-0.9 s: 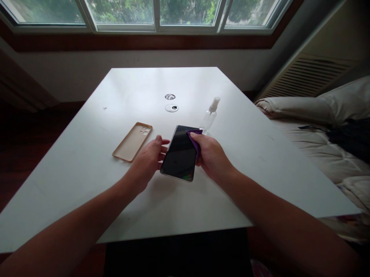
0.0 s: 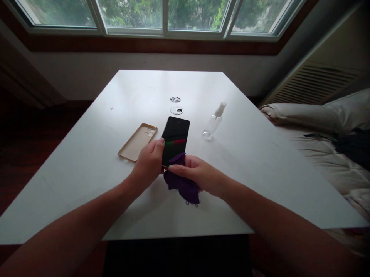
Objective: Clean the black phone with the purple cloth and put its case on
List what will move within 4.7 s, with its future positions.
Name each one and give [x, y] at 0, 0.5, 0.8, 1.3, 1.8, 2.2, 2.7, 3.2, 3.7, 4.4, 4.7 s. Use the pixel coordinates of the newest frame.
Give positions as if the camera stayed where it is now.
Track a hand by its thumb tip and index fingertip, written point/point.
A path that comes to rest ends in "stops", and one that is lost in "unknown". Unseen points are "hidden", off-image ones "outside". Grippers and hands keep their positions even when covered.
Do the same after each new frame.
black smartphone: [175, 142] [173, 142] [173, 141] [175, 143] [174, 143] [172, 141] [178, 146] [183, 165] [191, 181] [178, 158] [172, 156]
purple cloth: [183, 180] [183, 175] [183, 155] [195, 134] [174, 153] [178, 163] [179, 150] [190, 161] [191, 177] [188, 160] [188, 170]
left hand: [165, 139]/[165, 154] [166, 141]/[167, 153] [166, 140]/[169, 151] [167, 142]/[171, 153] [166, 141]/[171, 150] [168, 142]/[170, 150] [171, 143]/[175, 155] [180, 146]/[172, 168] [175, 139]/[176, 167] [172, 141]/[170, 160] [167, 138]/[166, 155]
right hand: [168, 169]/[166, 174] [177, 162]/[176, 167] [182, 148]/[177, 155] [195, 137]/[188, 138] [183, 163]/[166, 161] [192, 149]/[178, 157] [181, 154]/[177, 138] [186, 162]/[180, 147] [181, 176]/[190, 176] [181, 150]/[178, 154] [178, 164]/[174, 167]

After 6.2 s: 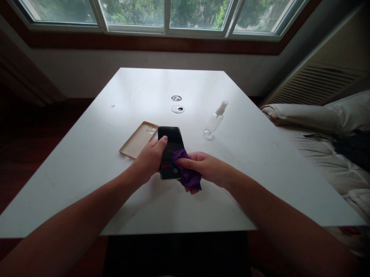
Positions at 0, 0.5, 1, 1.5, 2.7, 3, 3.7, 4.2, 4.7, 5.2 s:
black smartphone: [172, 152] [184, 168] [186, 168] [175, 161] [175, 151] [184, 145] [189, 149] [199, 163] [197, 167] [197, 169]
purple cloth: [187, 170] [193, 154] [185, 151] [177, 169] [173, 162] [185, 153] [193, 156] [205, 179] [198, 162] [199, 164]
left hand: [170, 136]/[171, 148] [187, 153]/[184, 168] [187, 147]/[184, 164] [178, 139]/[191, 148] [175, 143]/[156, 123] [197, 172]/[192, 132] [181, 162]/[201, 156] [197, 188]/[216, 184] [210, 221]/[206, 155] [206, 228]/[211, 161]
right hand: [175, 161]/[177, 173] [188, 139]/[188, 157] [182, 150]/[179, 132] [172, 177]/[169, 142] [190, 137]/[167, 141] [203, 127]/[176, 131] [211, 123]/[178, 139] [220, 123]/[194, 130] [215, 126]/[194, 138] [216, 125]/[194, 138]

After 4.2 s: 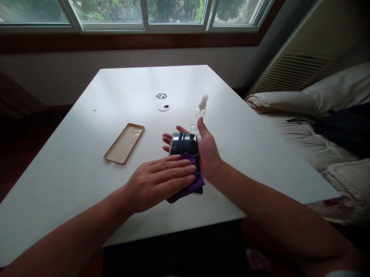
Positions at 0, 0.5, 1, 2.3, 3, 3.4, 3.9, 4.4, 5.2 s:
black smartphone: [184, 160] [183, 164] [183, 167] [184, 162] [191, 156] [189, 158] [188, 160] [188, 162] [188, 166]
purple cloth: [187, 176] [183, 159] [184, 161] [183, 160] [178, 162] [177, 163] [178, 166] [180, 173] [177, 185]
left hand: [181, 187]/[198, 180] [197, 217]/[190, 151] [195, 225]/[195, 156] [194, 211]/[195, 156] [181, 177]/[188, 150] [176, 173]/[186, 153] [176, 174]/[187, 164] [178, 178]/[186, 174] [179, 180]/[175, 187]
right hand: [200, 117]/[177, 127] [196, 121]/[178, 136] [196, 120]/[178, 135] [201, 116]/[184, 131] [214, 110]/[192, 122] [210, 111]/[189, 125] [203, 115]/[185, 129] [202, 115]/[183, 130] [203, 115]/[181, 130]

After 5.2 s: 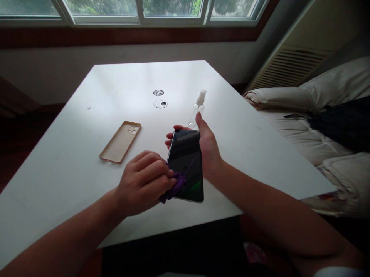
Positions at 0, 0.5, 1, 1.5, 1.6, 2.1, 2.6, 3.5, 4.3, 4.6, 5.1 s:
black smartphone: [185, 164] [184, 162] [183, 159] [184, 156] [185, 156] [187, 155] [186, 155] [189, 148] [187, 150] [187, 152] [189, 151]
purple cloth: [173, 185] [171, 184] [177, 174] [179, 169] [180, 168] [179, 166] [181, 161] [184, 156] [148, 147] [141, 146] [188, 158]
left hand: [175, 179]/[171, 186] [174, 178]/[171, 185] [175, 177]/[178, 175] [171, 173]/[186, 166] [171, 173]/[186, 165] [169, 170]/[186, 160] [171, 170]/[184, 160] [182, 184]/[187, 171] [143, 133]/[146, 130] [133, 129]/[137, 128] [186, 189]/[194, 171]
right hand: [199, 111]/[178, 127] [200, 110]/[179, 125] [199, 113]/[183, 128] [205, 108]/[186, 122] [208, 107]/[186, 120] [215, 104]/[190, 119] [213, 107]/[191, 120] [215, 109]/[197, 117] [212, 109]/[195, 119] [212, 109]/[193, 119] [208, 110]/[191, 121]

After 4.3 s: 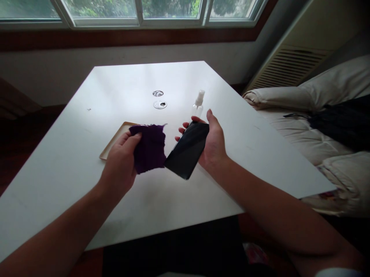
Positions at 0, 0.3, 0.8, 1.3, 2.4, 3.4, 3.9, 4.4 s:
black smartphone: [187, 149] [186, 151] [189, 150] [189, 151] [183, 156] [183, 154] stops
purple cloth: [148, 147] [141, 146] [188, 157] [187, 162] [182, 159] [182, 175] [182, 175] [182, 171]
left hand: [143, 132]/[146, 130] [133, 129]/[137, 128] [186, 187]/[194, 169] [192, 202]/[206, 180] [167, 173]/[191, 153] [174, 175]/[187, 168] [175, 176]/[187, 168] [164, 172]/[188, 163]
right hand: [211, 109]/[194, 119] [211, 109]/[193, 119] [207, 110]/[191, 121] [205, 111]/[188, 121] [202, 107]/[182, 121] [209, 107]/[182, 121] stops

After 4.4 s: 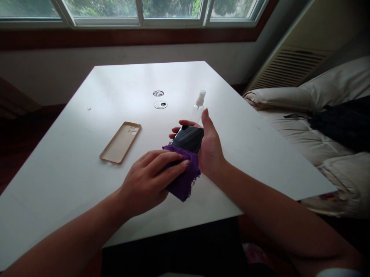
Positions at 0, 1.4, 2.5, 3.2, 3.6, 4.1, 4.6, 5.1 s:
black smartphone: [183, 153] [179, 163] [179, 158] [185, 150] [186, 151] [187, 149] [192, 147] [192, 148]
purple cloth: [182, 172] [185, 162] [180, 155] [182, 163] [181, 157] [182, 160] [184, 169] [180, 170]
left hand: [165, 173]/[189, 164] [163, 186]/[195, 159] [162, 179]/[185, 148] [168, 171]/[189, 162] [161, 167]/[183, 150] [165, 167]/[187, 154] [170, 180]/[193, 171] [180, 228]/[194, 176]
right hand: [210, 108]/[183, 122] [198, 112]/[175, 128] [204, 112]/[178, 125] [213, 109]/[189, 122] [219, 108]/[193, 119] [215, 109]/[194, 120] [226, 107]/[204, 115] [226, 106]/[205, 115]

